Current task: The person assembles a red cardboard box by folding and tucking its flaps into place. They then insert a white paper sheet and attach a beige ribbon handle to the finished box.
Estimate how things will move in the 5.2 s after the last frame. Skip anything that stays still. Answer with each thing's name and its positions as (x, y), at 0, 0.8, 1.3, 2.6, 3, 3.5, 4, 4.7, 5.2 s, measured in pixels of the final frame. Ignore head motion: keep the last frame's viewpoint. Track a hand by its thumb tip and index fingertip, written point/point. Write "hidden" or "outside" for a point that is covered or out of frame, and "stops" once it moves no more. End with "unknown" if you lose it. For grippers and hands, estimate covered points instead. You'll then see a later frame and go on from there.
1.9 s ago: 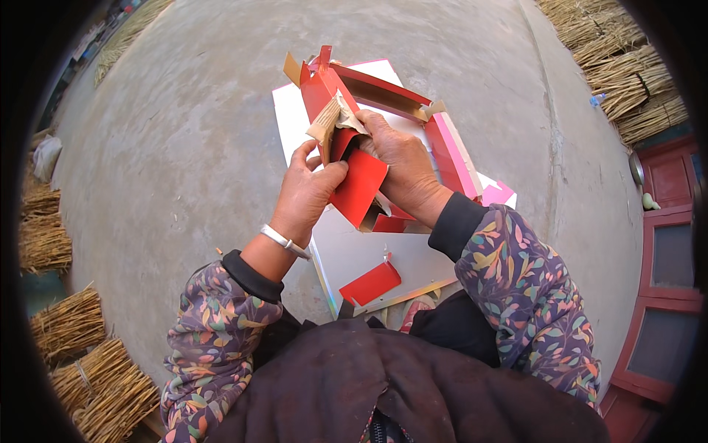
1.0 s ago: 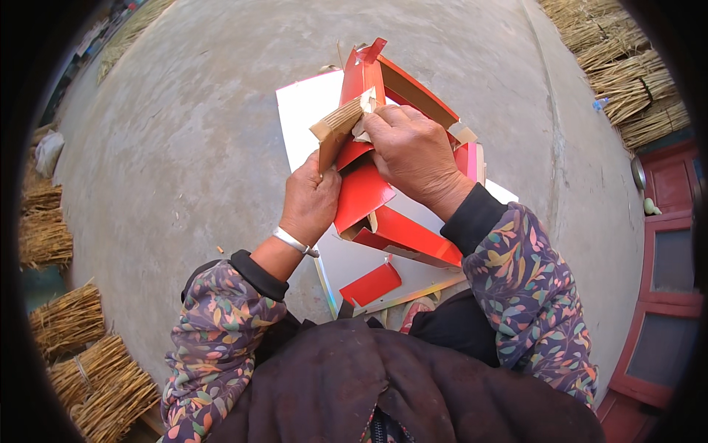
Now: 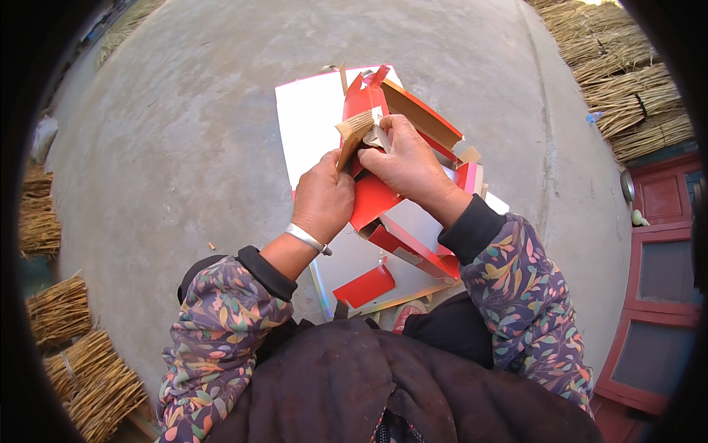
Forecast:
red cardboard box: (376, 190) (387, 214) (381, 226) (369, 238) (375, 227) (379, 225) (398, 222) (412, 218) (407, 219)
left hand: (343, 173)/(347, 155) (362, 208)/(360, 201) (356, 222)/(358, 212) (354, 232)/(340, 241) (344, 228)/(329, 238) (332, 235)/(324, 248) (345, 236)/(336, 251) (364, 221)/(376, 188) (351, 220)/(355, 190)
right hand: (363, 149)/(378, 132) (384, 175)/(396, 176) (366, 195)/(377, 210) (368, 219)/(368, 219) (353, 221)/(354, 224) (350, 219)/(361, 222) (365, 216)/(374, 218) (367, 221)/(383, 205) (366, 229)/(376, 209)

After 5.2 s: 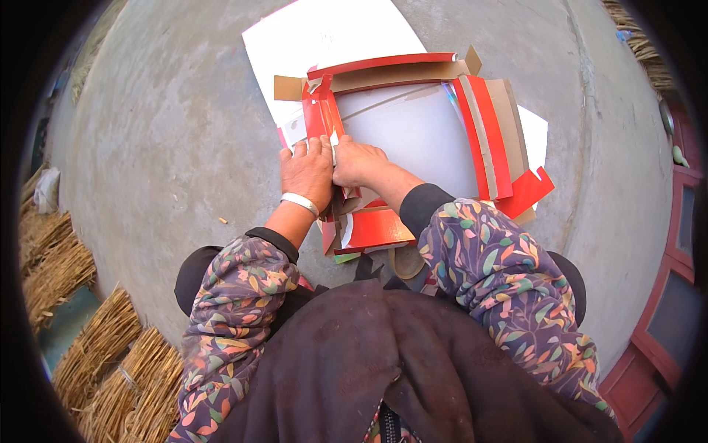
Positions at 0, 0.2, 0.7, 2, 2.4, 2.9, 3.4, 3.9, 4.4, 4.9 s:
red cardboard box: (382, 155) (382, 155) (401, 149) (392, 145) (394, 133) (383, 132) (373, 131) (366, 128) (358, 125) (355, 130)
left hand: (323, 168)/(321, 137) (329, 161)/(331, 131) (338, 155)/(340, 129) (320, 154)/(322, 124) (321, 138)/(313, 111) (311, 141)/(308, 107) (300, 141)/(295, 107) (291, 138)/(279, 95) (280, 138)/(276, 133) (278, 138)/(277, 136)
right hand: (339, 174)/(349, 150) (342, 176)/(352, 151) (350, 171)/(359, 144) (327, 173)/(342, 141) (335, 174)/(344, 135) (327, 170)/(341, 148) (318, 171)/(332, 149) (309, 174)/(326, 150) (313, 173)/(326, 151) (318, 175)/(319, 158)

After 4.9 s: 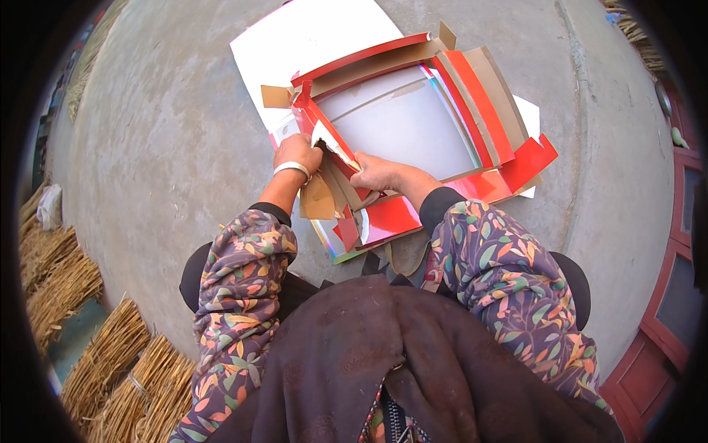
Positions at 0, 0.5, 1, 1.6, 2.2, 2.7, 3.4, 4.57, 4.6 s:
red cardboard box: (382, 144) (387, 150) (391, 154) (386, 148) (386, 154) (380, 148) (369, 148) (365, 171) (365, 171)
left hand: (312, 150)/(311, 149) (330, 164)/(329, 162) (332, 171)/(331, 167) (314, 153)/(302, 127) (306, 144)/(307, 133) (329, 157)/(302, 125) (282, 155)/(273, 135) (297, 153)/(297, 144) (297, 153)/(297, 143)
right hand: (348, 184)/(349, 170) (342, 166)/(355, 147) (351, 164)/(368, 151) (339, 175)/(349, 157) (340, 175)/(351, 156) (337, 176)/(350, 156) (321, 178)/(332, 160) (339, 187)/(331, 168) (339, 187)/(330, 167)

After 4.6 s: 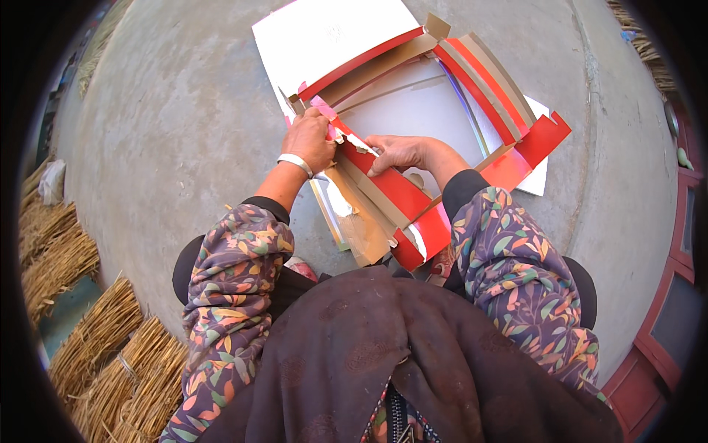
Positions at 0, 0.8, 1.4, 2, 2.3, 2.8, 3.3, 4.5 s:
red cardboard box: (393, 161) (399, 161) (412, 147) (406, 148) (394, 132) (382, 123) (379, 114) (385, 130)
left hand: (325, 137)/(325, 128) (335, 141)/(332, 130) (345, 131)/(342, 121) (324, 132)/(333, 113) (313, 103)/(304, 90) (299, 82)/(290, 61) (265, 75)/(249, 62) (326, 118)/(342, 110)
right hand: (368, 174)/(357, 154) (375, 182)/(361, 160) (352, 147)/(366, 128) (375, 119)/(367, 117) (377, 83)/(364, 105) (365, 111)/(385, 74) (407, 67)/(395, 67) (375, 63)/(367, 65)

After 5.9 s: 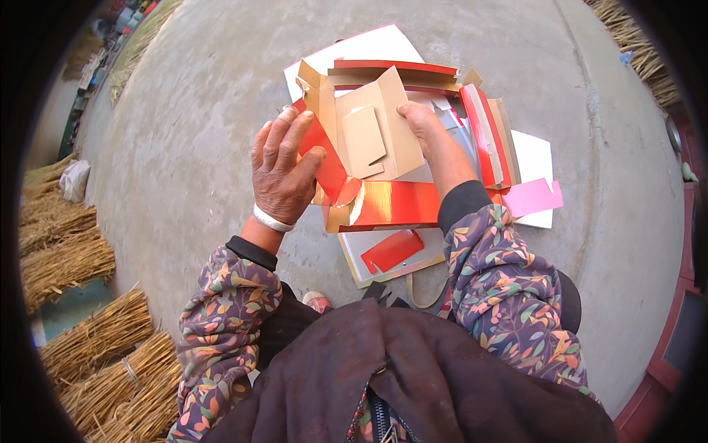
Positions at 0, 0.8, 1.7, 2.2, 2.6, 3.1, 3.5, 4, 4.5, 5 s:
red cardboard box: (393, 146) (393, 150) (398, 165) (404, 178) (403, 178) (401, 185) (401, 192) (420, 184) (445, 173) (438, 166)
left hand: (314, 154)/(317, 155) (370, 195)/(354, 156) (369, 266)/(367, 245) (372, 276)/(381, 265) (380, 268)/(383, 260) (373, 271)/(390, 255) (372, 275)/(388, 259) (372, 269)/(391, 256) (406, 249)/(396, 214) (411, 223)/(406, 187)
right hand: (397, 105)/(386, 106) (391, 112)/(382, 110) (391, 120)/(384, 116) (396, 119)/(394, 118) (405, 141)/(417, 140) (498, 184)/(505, 149) (510, 170)/(538, 150) (479, 176)/(497, 167) (449, 201)/(451, 166) (442, 218)/(441, 172)

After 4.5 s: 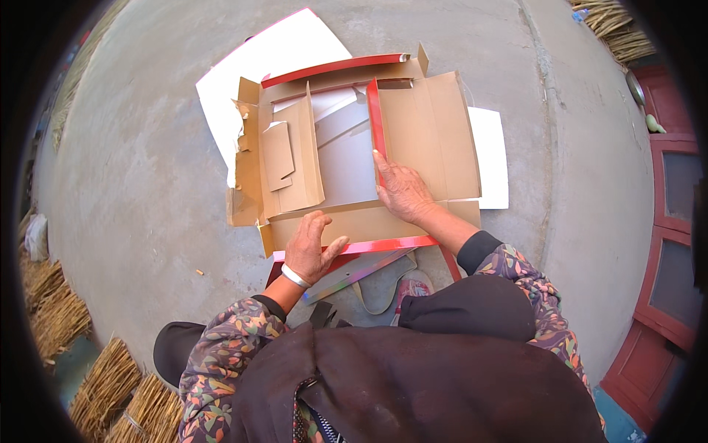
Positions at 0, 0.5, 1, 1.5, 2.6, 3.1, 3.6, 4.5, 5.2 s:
red cardboard box: (371, 161) (362, 156) (355, 148) (359, 150) (362, 133) (362, 146) (344, 132) (372, 132) (367, 136)
left hand: (345, 244)/(328, 211) (346, 217)/(334, 182) (353, 213)/(344, 173) (357, 219)/(355, 181) (363, 225)/(363, 179) (359, 226)/(356, 183) (364, 229)/(362, 184) (376, 137)/(338, 84) (372, 141)/(350, 97)
right hand: (380, 187)/(374, 153) (376, 205)/(366, 161) (365, 206)/(352, 174) (401, 118)/(394, 103) (404, 6)/(398, 2) (403, 25)/(422, 34) (361, 68)/(369, 32) unknown

